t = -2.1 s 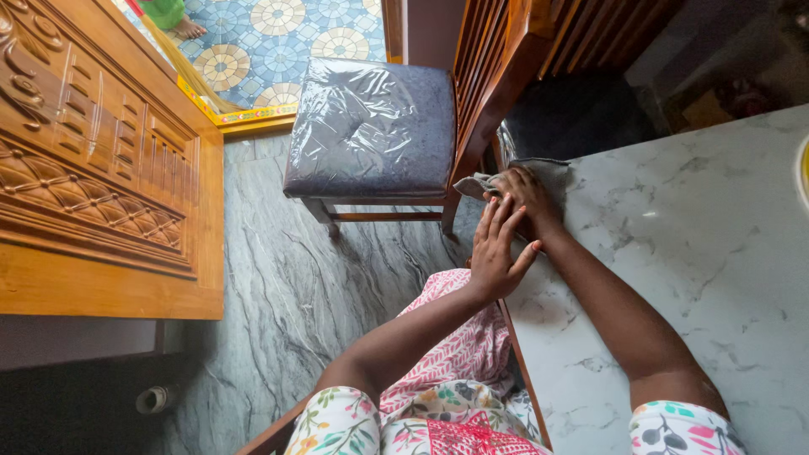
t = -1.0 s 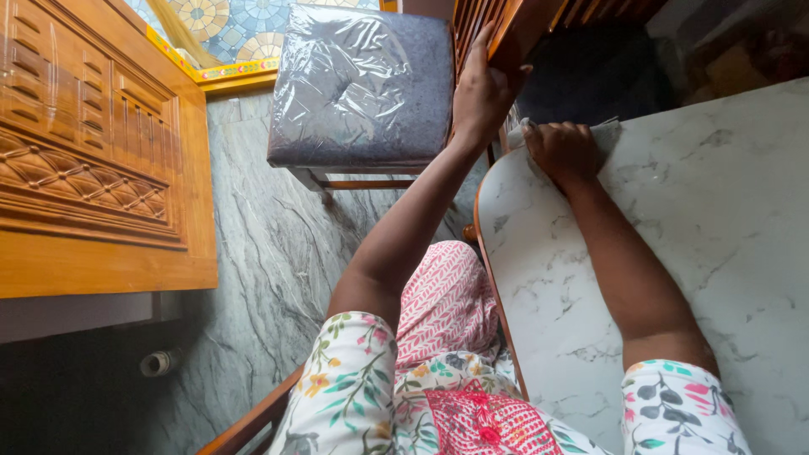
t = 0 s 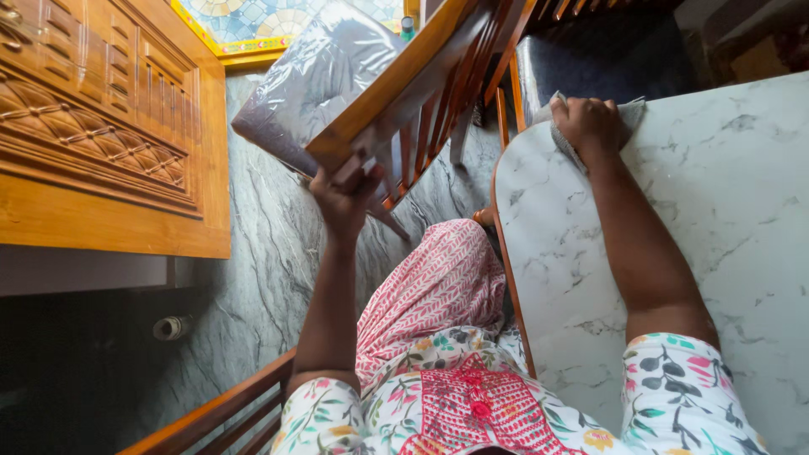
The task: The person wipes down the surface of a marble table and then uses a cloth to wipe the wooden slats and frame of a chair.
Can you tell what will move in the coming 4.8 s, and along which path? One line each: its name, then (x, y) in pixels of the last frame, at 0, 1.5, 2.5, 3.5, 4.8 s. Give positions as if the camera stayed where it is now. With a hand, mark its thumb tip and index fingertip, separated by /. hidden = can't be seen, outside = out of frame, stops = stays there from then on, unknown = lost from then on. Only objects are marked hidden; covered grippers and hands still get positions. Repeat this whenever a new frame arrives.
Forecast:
gray cleaning cloth: (594, 126) (340, 204) (526, 93) (458, 108) (587, 33)
wooden slat-back chair with plastic-covered seat: (379, 114) (382, 205) (376, 208) (357, 208) (371, 205)
left hand: (378, 169)/(358, 159) (269, 344)/(248, 248) (239, 238)/(234, 206) (227, 218)/(237, 193) (229, 229)/(243, 206)
right hand: (555, 99)/(568, 113) (376, 295)/(345, 224) (515, 125)/(507, 91) (444, 140)/(436, 111) (429, 121)/(433, 62)

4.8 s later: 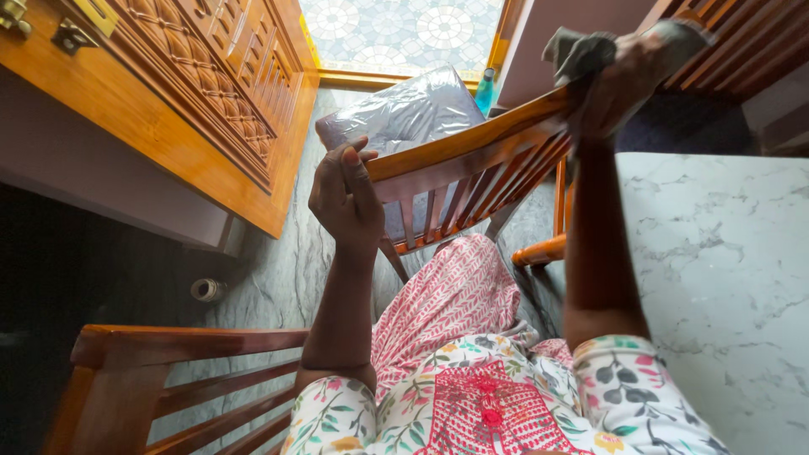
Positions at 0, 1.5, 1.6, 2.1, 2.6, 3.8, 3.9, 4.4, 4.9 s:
gray cleaning cloth: (619, 53) (373, 230) (379, 232) (367, 233) (367, 234) (388, 243) (387, 240) (371, 226) (390, 214)
wooden slat-back chair with plastic-covered seat: (442, 164) (411, 178) stops
left hand: (350, 152)/(358, 142) (339, 259)/(306, 215) (362, 272)/(306, 235) (339, 235)/(336, 213) (351, 232)/(335, 206) (377, 247)/(366, 228) (376, 249)/(367, 229) (362, 238)/(345, 220) (416, 248)/(402, 218)
right hand: (495, 109)/(504, 68) (351, 229)/(353, 228) (350, 231)/(347, 226) (371, 245)/(382, 208) (370, 229)/(373, 208) (383, 252)/(373, 245) (381, 253)/(380, 252) (372, 235)/(372, 221) (399, 233)/(399, 212)

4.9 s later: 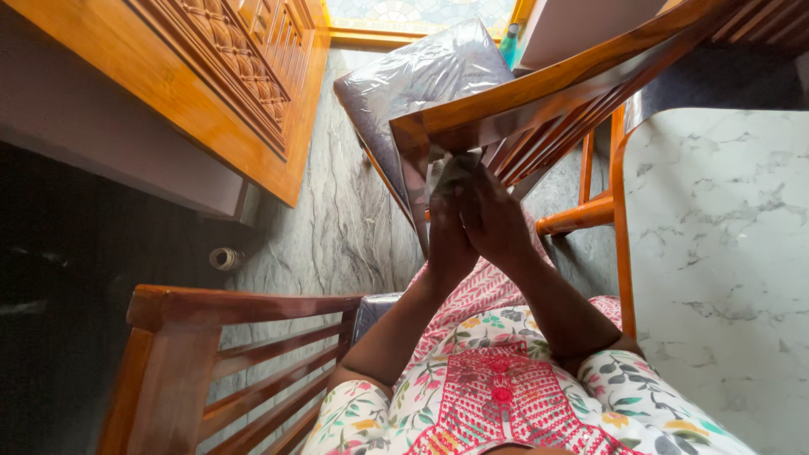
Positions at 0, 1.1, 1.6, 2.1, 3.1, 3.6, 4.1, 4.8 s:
gray cleaning cloth: (453, 169) (418, 211) (422, 190) (483, 156) (428, 212) (426, 215) (435, 216) (515, 171)
wooden slat-back chair with plastic-covered seat: (480, 120) (480, 120) (480, 120) (480, 120) (480, 120) (480, 120) (449, 150) (546, 147)
left hand: (481, 206)/(467, 174) (411, 209)/(412, 196) (436, 212)/(424, 192) (501, 194)/(487, 158) (419, 214)/(432, 210) (439, 225)/(432, 217) (440, 225)/(421, 208) (507, 218)/(510, 197)
right hand: (464, 190)/(463, 166) (422, 219)/(422, 217) (438, 203)/(437, 201) (486, 172)/(500, 138) (428, 223)/(428, 221) (437, 221)/(438, 218) (435, 212)/(438, 207) (533, 167)/(535, 167)

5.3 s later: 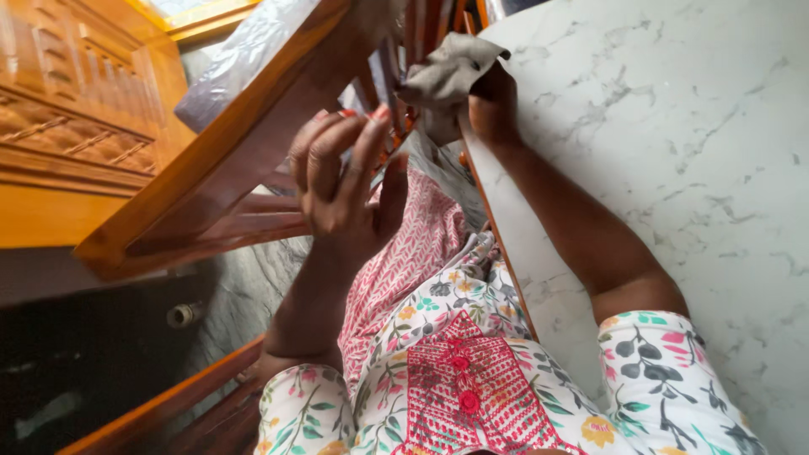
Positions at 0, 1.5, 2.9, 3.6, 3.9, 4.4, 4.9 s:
gray cleaning cloth: (449, 78) (526, 50) (515, 50) (700, 128) (786, 157) outside outside
wooden slat-back chair with plastic-covered seat: (297, 120) (326, 109) (278, 129) (295, 89) stops
left hand: (401, 149)/(382, 110) (438, 21)/outside (480, 48)/(457, 1) (614, 207)/(635, 146) (677, 220)/(692, 155) (703, 218)/(738, 156) (717, 223)/(753, 182)
right hand: (466, 76)/(458, 64) (504, 73)/(531, 37) (480, 103)/(507, 20) (697, 147)/(740, 107) (788, 178)/outside (769, 161)/outside outside

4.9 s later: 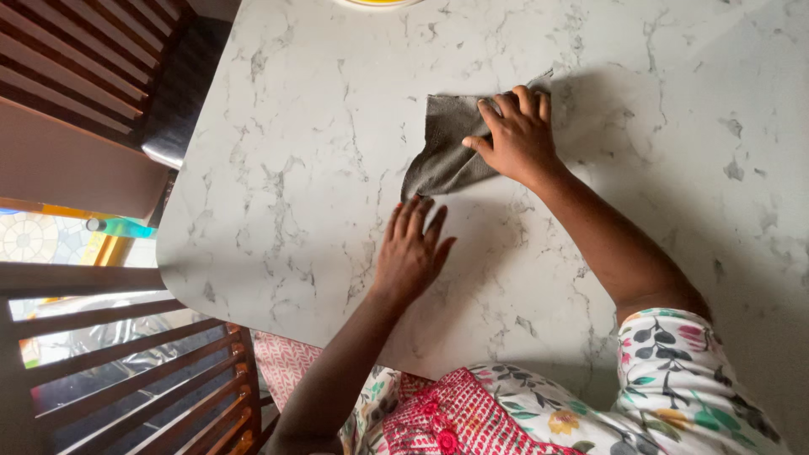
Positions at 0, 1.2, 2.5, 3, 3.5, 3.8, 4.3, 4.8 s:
gray cleaning cloth: (470, 142) (454, 109) (523, 129) (438, 94) (357, 220) (423, 112) (492, 74) (381, 202)
left hand: (454, 240)/(443, 205) (451, 156)/(425, 127) (436, 168)/(422, 159) (405, 140)/(390, 126) (364, 127)/(342, 111) (363, 132)/(329, 110) (360, 136)/(320, 111) (364, 129)/(318, 111)
right hand: (465, 142)/(484, 105) (519, 174)/(540, 175) (485, 125)/(498, 81) (427, 84)/(402, 60) (332, 230)/(309, 202) (375, 105)/(375, 66) (442, 63)/(463, 19) (331, 231)/(325, 172)

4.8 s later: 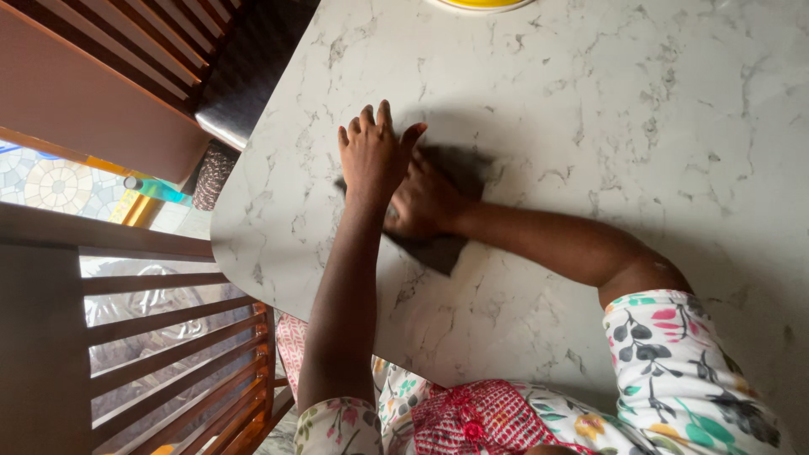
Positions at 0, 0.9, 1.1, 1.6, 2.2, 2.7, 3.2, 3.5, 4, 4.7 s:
gray cleaning cloth: (427, 202) (487, 110) (491, 116) (410, 218) (405, 221) (404, 223) (298, 336) (290, 334) (296, 320) (322, 359)
wooden slat-back chair with plastic-covered seat: (145, 326) (145, 326) (145, 326) (145, 326) (200, 366) (224, 391) (211, 422) (205, 431) (180, 426) (169, 430)
left hand: (423, 127)/(378, 104) (425, 134)/(381, 111) (424, 135)/(382, 113) (422, 134)/(387, 130) (175, 378)/(102, 394) outside outside outside outside outside
right hand: (375, 224)/(376, 165) (435, 108)/(460, 59) (434, 115)/(465, 64) (367, 244)/(355, 196) (366, 226)/(362, 196) (368, 231)/(363, 202) (288, 301)/(267, 267) (257, 294)/(273, 245) (269, 292)/(291, 250) (288, 338)/(306, 309)

